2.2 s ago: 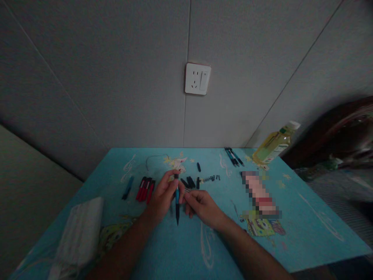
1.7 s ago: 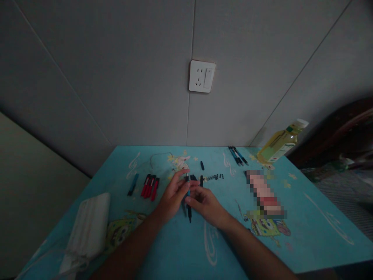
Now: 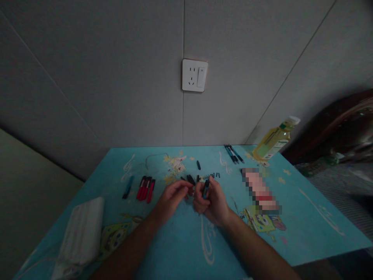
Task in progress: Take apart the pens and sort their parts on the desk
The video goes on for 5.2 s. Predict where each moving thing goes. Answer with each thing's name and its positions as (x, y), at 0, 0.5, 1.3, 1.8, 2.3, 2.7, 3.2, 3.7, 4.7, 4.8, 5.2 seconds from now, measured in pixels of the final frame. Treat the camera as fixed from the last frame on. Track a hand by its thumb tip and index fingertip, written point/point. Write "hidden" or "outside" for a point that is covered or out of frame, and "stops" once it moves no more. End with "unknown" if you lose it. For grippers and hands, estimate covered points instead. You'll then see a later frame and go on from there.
blue and black pen: (205, 191) (202, 191) (182, 189) (241, 149) (238, 153) stops
red pen barrel: (150, 191) (150, 191) (150, 191) (150, 191) (150, 191) (150, 191) hidden hidden (194, 183) (191, 189) (188, 188)
left hand: (188, 188)/(193, 187) (189, 188)/(194, 187) (176, 176)/(176, 168) (174, 176)/(177, 176) (176, 177)/(180, 178) (184, 186)/(190, 185) (155, 181)/(155, 182) (157, 182)/(160, 182) (169, 171)/(170, 167) (170, 169)/(171, 165) (176, 165)/(176, 164)
right hand: (210, 177)/(202, 197) (207, 176)/(195, 193) (185, 196)/(182, 196) (240, 154)/(241, 155) (242, 153)/(245, 155) (209, 165)/(206, 163) (191, 194)/(188, 194) (190, 195)/(190, 197) (194, 190)/(191, 191) (190, 194)/(189, 195) (189, 194)/(188, 192)

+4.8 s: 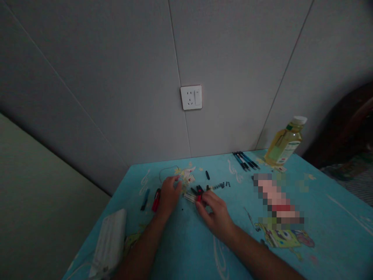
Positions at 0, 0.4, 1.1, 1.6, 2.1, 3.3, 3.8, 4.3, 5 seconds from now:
red pen barrel: (200, 198) (198, 197) (207, 186) (201, 189) (199, 191) (163, 188) (171, 190) (179, 196) (190, 205)
white pen refill: hidden hidden hidden hidden hidden hidden hidden (192, 208) (208, 184)
left hand: (180, 180)/(181, 175) (186, 176)/(186, 174) (193, 199)/(195, 199) (194, 200)/(197, 199) (192, 199)/(195, 194) (167, 189)/(171, 183) (173, 191)/(178, 185) unknown
right hand: (198, 202)/(197, 204) (197, 202)/(196, 201) (206, 187)/(208, 182) (204, 189)/(208, 181) (202, 192)/(207, 186) (200, 205)/(199, 206) (203, 203)/(203, 206) (200, 208)/(201, 208) (208, 187)/(205, 187)

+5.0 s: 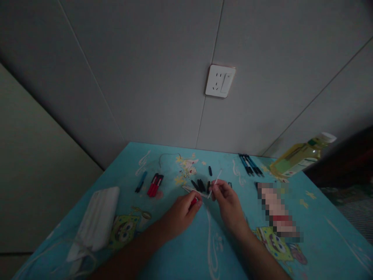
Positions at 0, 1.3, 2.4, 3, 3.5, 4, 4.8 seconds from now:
red pen barrel: (194, 202) (191, 214) (195, 218) (185, 215) (184, 211) (185, 223) (185, 226)
white pen refill: (215, 184) (200, 201) (205, 194) (191, 188) (193, 189) (202, 200) (202, 208)
small pen spring: hidden hidden hidden hidden hidden (210, 191) (207, 204)
left hand: (201, 202)/(203, 203) (199, 216)/(199, 220) (204, 207)/(207, 207) (193, 190)/(192, 203) (193, 191)/(196, 198) (201, 202)/(204, 209) (203, 209)/(207, 216)
right hand: (215, 187)/(211, 186) (199, 206)/(199, 213) (206, 200)/(204, 204) (234, 185)/(234, 185) (235, 185)/(235, 186) (215, 193)/(210, 189) (210, 203)/(205, 189)

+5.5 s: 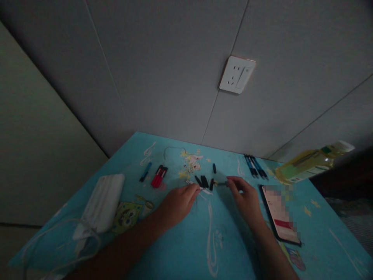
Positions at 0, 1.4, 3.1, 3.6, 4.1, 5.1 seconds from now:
small pen spring: hidden (209, 198) (205, 200) (207, 201) (207, 200) (204, 187)
left hand: (197, 194)/(201, 193) (200, 201)/(205, 200) (200, 202)/(202, 201) (201, 203)/(204, 204) (200, 203)/(205, 202) (197, 203)/(198, 204)

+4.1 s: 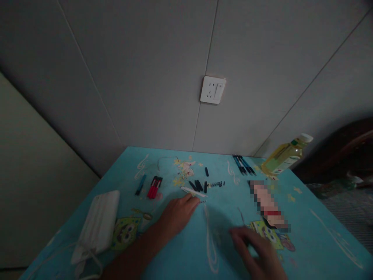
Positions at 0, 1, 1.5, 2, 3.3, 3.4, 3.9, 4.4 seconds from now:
small pen spring: (203, 201) (198, 190) (196, 184) (198, 187) hidden hidden hidden hidden
black pen grip section: (205, 187) (205, 187) (206, 186) (206, 185) (196, 197) (196, 198) stops
left hand: (196, 205)/(201, 204) (193, 206)/(195, 207) (188, 192)/(190, 190) (191, 194)/(192, 193) (194, 202)/(195, 197) stops
right hand: (232, 234)/(228, 231) (202, 203)/(199, 209) (207, 191)/(209, 193) (211, 190)/(210, 187) (206, 199)/(202, 195) (205, 200)/(201, 196) (203, 201)/(202, 199) (203, 204)/(199, 195)

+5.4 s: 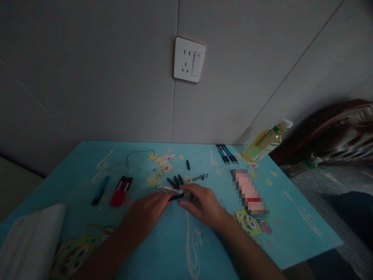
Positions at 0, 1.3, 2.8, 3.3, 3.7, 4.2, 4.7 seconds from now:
red pen barrel: hidden (171, 204) hidden hidden hidden (163, 198) (155, 184)
black pen grip section: (177, 197) (178, 203) (170, 190) (178, 189) stops
small metal pen tip: hidden hidden hidden (187, 182) (185, 185) (185, 189) (184, 192)
left hand: (168, 203)/(175, 196) (172, 207)/(176, 202) (167, 198)/(170, 190) (166, 200)/(176, 187) (166, 200)/(176, 188) (163, 196)/(167, 192) (140, 180)/(154, 179)
right hand: (183, 204)/(180, 191) (183, 203)/(182, 206) (190, 183)/(188, 181) (193, 180)/(191, 181) (188, 186)/(186, 184) (189, 189)/(187, 189) (184, 193)/(182, 190)

